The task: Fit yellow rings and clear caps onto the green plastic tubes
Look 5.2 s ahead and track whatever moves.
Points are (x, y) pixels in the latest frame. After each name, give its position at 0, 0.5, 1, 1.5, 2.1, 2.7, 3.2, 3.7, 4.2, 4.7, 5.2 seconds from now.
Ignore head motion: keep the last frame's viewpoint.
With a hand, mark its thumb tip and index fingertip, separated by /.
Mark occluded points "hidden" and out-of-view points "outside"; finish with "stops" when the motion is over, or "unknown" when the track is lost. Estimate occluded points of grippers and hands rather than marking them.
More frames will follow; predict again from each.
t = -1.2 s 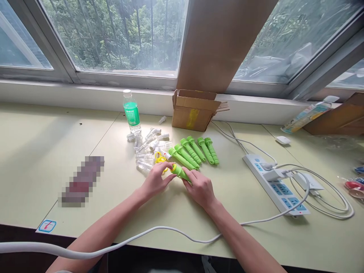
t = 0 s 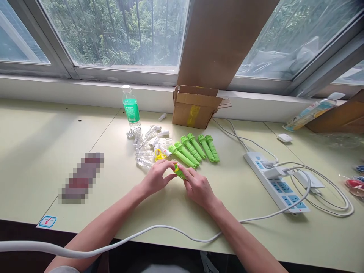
green plastic tube: (181, 174) (182, 173) (181, 172) (183, 173) (185, 175) (187, 174) (187, 175) (186, 176) (188, 184) (189, 187) (183, 176)
left hand: (176, 175)/(176, 173) (176, 173)/(176, 172) (178, 175)/(177, 172) (178, 176)/(177, 171) (179, 176)/(176, 171) (179, 175)/(180, 170) (181, 176)/(178, 170) (182, 178)/(176, 171) (182, 180)/(177, 170) (181, 180)/(175, 171) (179, 176)/(174, 173)
right hand: (187, 178)/(178, 165) (186, 178)/(180, 163) (187, 177)/(179, 164) (187, 177)/(181, 163) (184, 180)/(182, 163) (184, 178)/(184, 160) (184, 179)/(183, 163) (181, 179)/(180, 162) stops

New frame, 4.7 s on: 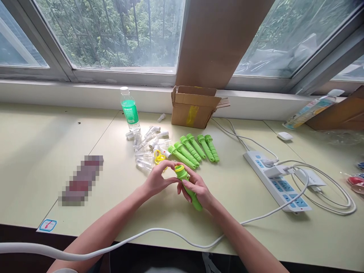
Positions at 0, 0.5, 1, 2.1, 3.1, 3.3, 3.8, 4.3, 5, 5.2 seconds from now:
green plastic tube: (189, 187) (183, 177) (186, 183) (187, 183) (185, 182) (187, 185) (182, 176) (183, 178) (184, 180) (185, 181)
left hand: (181, 181)/(174, 172) (178, 177)/(174, 173) (182, 180)/(174, 173) (180, 177)/(174, 172) (182, 183)/(174, 169) (180, 178)/(174, 170) (177, 175)/(172, 171) stops
right hand: (183, 181)/(177, 164) (180, 180)/(178, 163) (183, 179)/(179, 164) (180, 181)/(181, 167) (183, 177)/(176, 164) (184, 176)/(175, 166) (179, 180)/(177, 172) (183, 177)/(179, 176) stops

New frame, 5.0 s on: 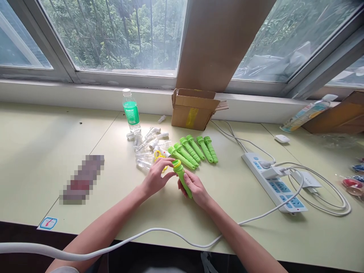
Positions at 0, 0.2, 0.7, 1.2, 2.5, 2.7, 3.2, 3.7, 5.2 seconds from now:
right hand: (184, 174)/(178, 179) (182, 176)/(179, 178) (181, 179)/(180, 183) (181, 178)/(177, 176) (180, 175)/(176, 180) (177, 179)/(179, 176) (179, 177)/(178, 179) stops

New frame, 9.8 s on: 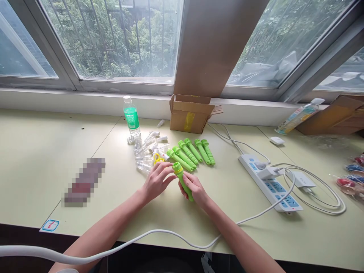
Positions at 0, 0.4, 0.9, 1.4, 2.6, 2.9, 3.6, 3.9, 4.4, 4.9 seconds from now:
green plastic tube: (184, 182) (184, 183) (184, 184) (184, 183) (185, 178) (185, 178) (185, 177) (186, 177) (186, 177) (183, 174)
white plastic tip insert: hidden hidden hidden hidden (158, 179) (158, 179) (158, 179) (158, 179) (161, 180) (162, 167)
left hand: (175, 177)/(176, 173) (175, 176)/(176, 171) (176, 177)/(176, 173) (173, 175)/(175, 173) (159, 162)/(160, 157) (150, 157)/(152, 153) (164, 186)/(165, 169) (160, 197)/(167, 178) (161, 183)/(163, 183) (167, 172)/(168, 165)

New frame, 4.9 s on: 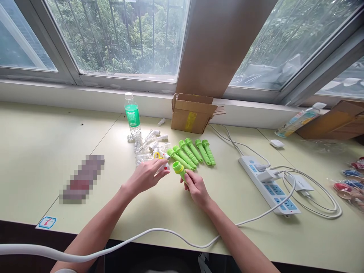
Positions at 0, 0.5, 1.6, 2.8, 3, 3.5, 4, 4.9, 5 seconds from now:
yellow ring: (178, 167) (174, 175) (178, 174) (181, 170) (181, 171) (177, 176) (178, 171) stops
white plastic tip insert: (164, 167) (167, 171) (173, 167) (176, 163) (174, 164) (170, 171) (172, 167) stops
clear plastic cap: hidden hidden hidden (151, 161) (157, 160) (165, 168) (166, 164) stops
left hand: (167, 171)/(168, 164) (170, 175)/(169, 169) (173, 171)/(169, 155) (156, 168)/(156, 162) (158, 163)/(160, 156) (171, 174)/(168, 163) (171, 172)/(167, 158) (170, 171)/(169, 160) (170, 171)/(169, 160)
right hand: (185, 175)/(179, 177) (180, 184)/(176, 176) (178, 185)/(177, 179) (182, 180)/(187, 184) (182, 179)/(183, 180) (181, 183)/(179, 176) (181, 179)/(180, 172) stops

